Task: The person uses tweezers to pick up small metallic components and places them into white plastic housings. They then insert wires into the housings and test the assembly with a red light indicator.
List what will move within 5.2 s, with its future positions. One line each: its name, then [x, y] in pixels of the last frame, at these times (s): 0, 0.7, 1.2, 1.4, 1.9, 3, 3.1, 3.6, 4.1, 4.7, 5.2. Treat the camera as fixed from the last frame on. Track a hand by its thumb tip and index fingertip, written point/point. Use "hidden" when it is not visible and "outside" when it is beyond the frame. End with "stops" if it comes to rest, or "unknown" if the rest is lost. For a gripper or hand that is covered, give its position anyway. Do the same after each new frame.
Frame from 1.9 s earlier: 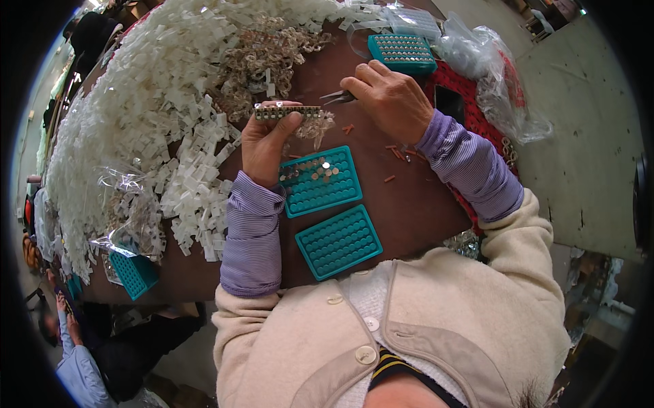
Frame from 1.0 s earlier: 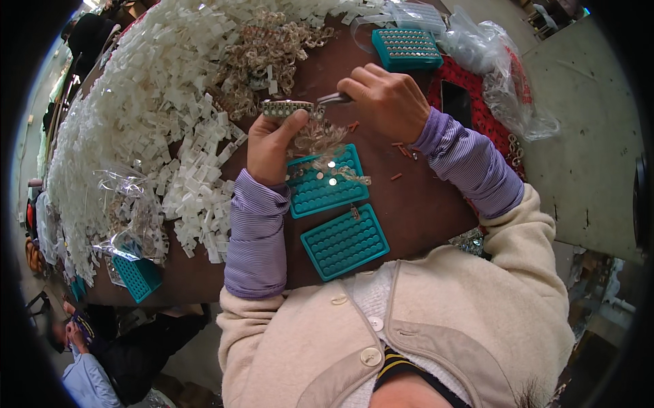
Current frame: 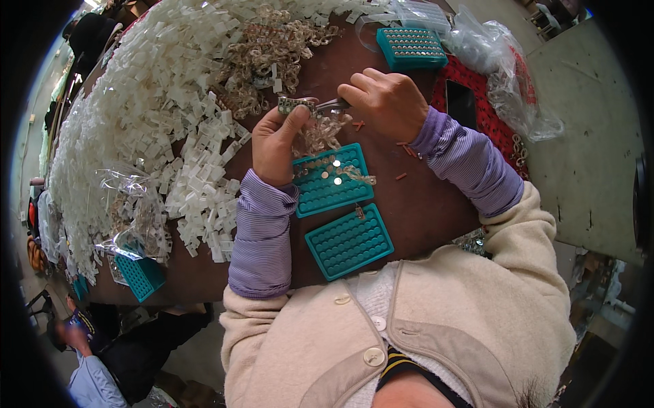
yellow-handled pliers: [340, 103] [341, 95] [338, 93] [338, 96] [334, 96] [387, 101] [386, 100] [377, 100] [378, 112] [379, 108] [396, 108]
circuit strip with wires: [297, 104] [302, 99] [306, 101] [306, 102] [306, 101] [338, 101] [331, 92] [335, 108] [346, 107] [345, 100] hidden
left hand: [304, 109]/[308, 101] [295, 107]/[300, 100] [306, 108]/[302, 96] [306, 111]/[304, 99] [302, 111]/[299, 101] [330, 110]/[329, 98] [331, 105]/[329, 93] [335, 122]/[332, 107] [338, 111]/[335, 112] [327, 98]/[326, 107] [263, 23]/[266, 10]
right hand: [352, 106]/[350, 93] [353, 98]/[350, 87] [350, 90]/[350, 83] [352, 95]/[351, 89] [348, 90]/[346, 85] [399, 108]/[399, 100] [398, 106]/[397, 96] [389, 104]/[391, 96] [388, 118]/[390, 111] [393, 113]/[389, 104] [407, 114]/[404, 100]

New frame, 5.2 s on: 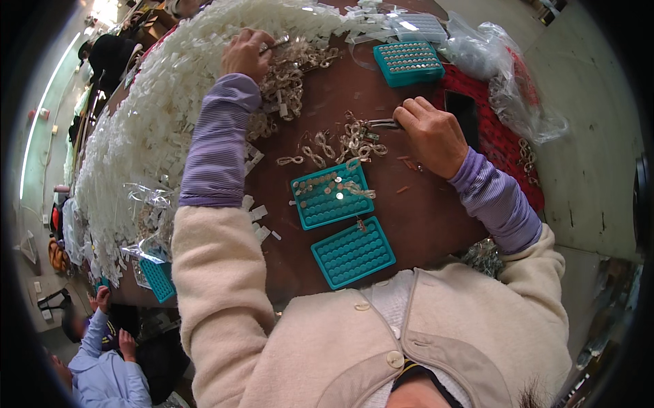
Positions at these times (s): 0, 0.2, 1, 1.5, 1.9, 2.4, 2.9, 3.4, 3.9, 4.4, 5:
yellow-handled pliers: [393, 123] [413, 104] [357, 55] [327, 34] [282, 74] [340, 98] [358, 108] [345, 112] [338, 114] stops
circuit strip with wires: hidden hidden hidden [228, 109] [263, 85] [296, 106] [300, 115] [294, 121] stops
circuit strip with wires: [274, 45] [283, 42] [283, 50] stops
left hand: [268, 51]/[270, 38] [285, 46]/[281, 36] [200, 90]/[200, 89] [238, 118]/[222, 124] [284, 99]/[248, 86] [301, 118]/[292, 97] [302, 125]/[296, 125] [293, 124]/[293, 122] [295, 125]/[296, 122] [297, 124]/[300, 121] [299, 123]/[301, 112]
right hand: [404, 129]/[400, 115] [398, 114]/[402, 95] outside [306, 50]/[321, 29] [259, 103]/[273, 78] [331, 124]/[311, 100] [375, 111]/[360, 89] [362, 115]/[352, 101] [354, 116]/[347, 106] [352, 112]/[342, 101] [353, 111]/[339, 98]

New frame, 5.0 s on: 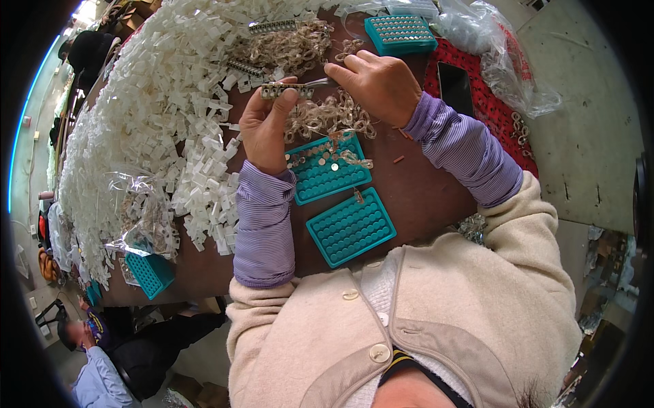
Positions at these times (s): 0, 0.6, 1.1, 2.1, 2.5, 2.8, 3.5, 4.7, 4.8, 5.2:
yellow-handled pliers: [326, 81] [324, 80] [323, 82] [328, 89] [326, 76] [325, 79] [323, 81] [357, 83] [341, 80] [333, 83]
circuit strip with wires: [286, 92] [284, 91] [273, 98] [293, 92] [291, 88] [297, 89] [301, 92] [312, 82] [312, 86] [305, 83]
left hand: [290, 91]/[292, 81] [293, 93]/[285, 83] [292, 93]/[281, 83] [284, 94]/[289, 90] [288, 92]/[288, 85] [293, 95]/[292, 86] [290, 94]/[290, 89] [304, 85]/[305, 77] [303, 90]/[301, 78] [298, 92]/[293, 82]
right hand: [346, 80]/[331, 66] [341, 81]/[335, 71] [342, 83]/[328, 68] [345, 84]/[334, 74] [340, 77]/[330, 65] [342, 80]/[328, 66] [340, 81]/[325, 67] [368, 87]/[359, 68] [355, 85]/[345, 65] [352, 87]/[346, 75]

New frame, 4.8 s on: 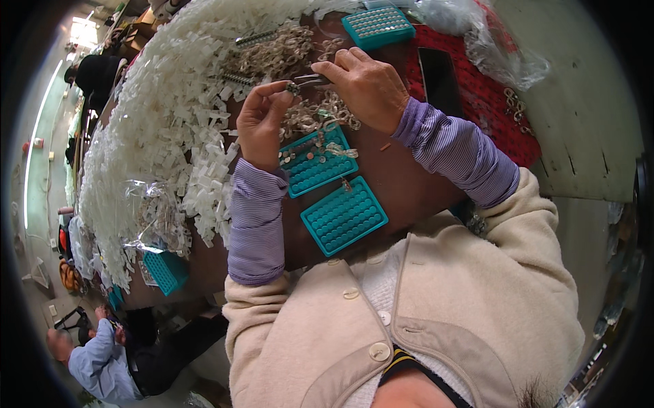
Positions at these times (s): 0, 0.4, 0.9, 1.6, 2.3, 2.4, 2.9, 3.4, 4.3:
yellow-handled pliers: [319, 79] [313, 82] [331, 79] [347, 52] [339, 56] [336, 65] [326, 92] [321, 92] [352, 75]
circuit strip with wires: [292, 88] [285, 86] [309, 83] hidden hidden hidden hidden hidden hidden
circuit strip with wires: [239, 79] [239, 79] [239, 79] [193, 62] [263, 89] [263, 94] [271, 100] [275, 99] [305, 80]
left hand: [284, 93]/[283, 82] [280, 95]/[275, 87] [292, 79]/[297, 82] [200, 67]/[190, 64] [268, 91]/[274, 91] [271, 96]/[277, 92] [273, 102]/[285, 93] [276, 102]/[281, 97] [312, 78]/[314, 76]
right hand: [333, 81]/[321, 65] [331, 83]/[322, 73] [346, 80]/[337, 70] [329, 67]/[330, 45] [325, 74]/[322, 50] [338, 78]/[331, 60] [333, 97]/[331, 84] [327, 101]/[321, 86] [367, 79]/[357, 62]

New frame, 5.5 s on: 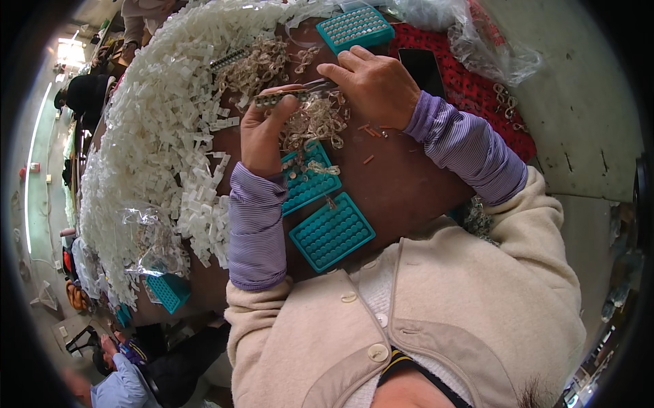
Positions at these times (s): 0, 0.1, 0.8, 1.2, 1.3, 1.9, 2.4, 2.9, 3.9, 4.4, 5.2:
yellow-handled pliers: [326, 84] [323, 85] [327, 82] [325, 84] [324, 84] [333, 79] [331, 88] [332, 87] [341, 70] [414, 91] [373, 112]
circuit strip with wires: [281, 98] [282, 98] [286, 91] [291, 93] [290, 93] [299, 86] [294, 86] [287, 89] hidden hidden [340, 121]
left hand: [286, 95]/[294, 93] [289, 94]/[295, 93] [278, 93]/[278, 84] [286, 95]/[284, 89] [286, 96]/[286, 88] [301, 93]/[296, 81] [287, 92]/[278, 83] [282, 96]/[276, 90] [272, 96]/[269, 88] [369, 104]/[362, 95] [327, 130]/[346, 121]
right hand: [341, 83]/[330, 71] [339, 82]/[328, 70] [344, 86]/[335, 73] [341, 81]/[328, 67] [342, 85]/[327, 71] [346, 78]/[330, 59] [345, 90]/[339, 80] [343, 88]/[328, 70] [358, 70]/[357, 62] [417, 95]/[413, 81] [384, 104]/[369, 83]

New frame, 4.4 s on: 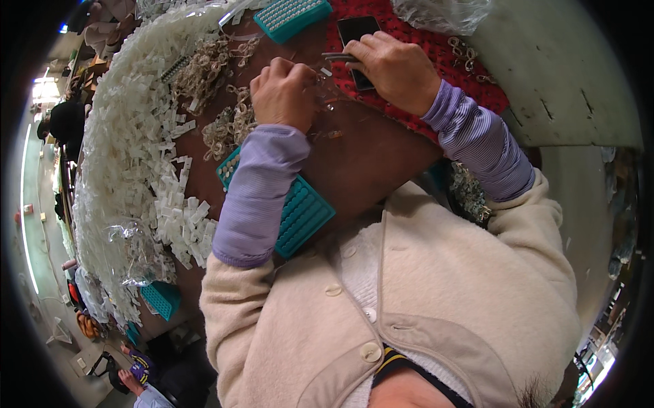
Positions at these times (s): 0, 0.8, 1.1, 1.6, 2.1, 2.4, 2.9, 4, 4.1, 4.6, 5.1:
yellow-handled pliers: [347, 57] [296, 84] [304, 77] [288, 91] [310, 91] [465, 59] [465, 60] [459, 78] stops
circuit strip with wires: hidden [274, 103] [275, 87] [259, 103] hidden hidden hidden hidden hidden hidden hidden
small metal component with wire: hidden hidden hidden hidden hidden hidden hidden [269, 212] [273, 199] [276, 189] [254, 227]
white plastic housing: hidden hidden hidden hidden hidden hidden hidden hidden hidden [218, 228] [247, 229]
left hand: [313, 81]/[305, 74] [262, 114]/[281, 101] [259, 102]/[266, 96] [256, 111]/[250, 105] [249, 97]/[250, 96] [227, 120]/[223, 118] [238, 158]/[224, 155] [264, 218]/[245, 206] [241, 223]/[222, 216] [224, 229]/[212, 225] [270, 226]/[235, 196]
right hand: [358, 61]/[351, 48] [316, 76]/[294, 59] [327, 73]/[312, 61] [309, 95]/[290, 76] [321, 87]/[316, 76] [444, 74]/[461, 69] [457, 65]/[478, 55] [283, 210]/[280, 209] [284, 199]/[280, 198] [287, 189]/[280, 185] [264, 230]/[262, 228]

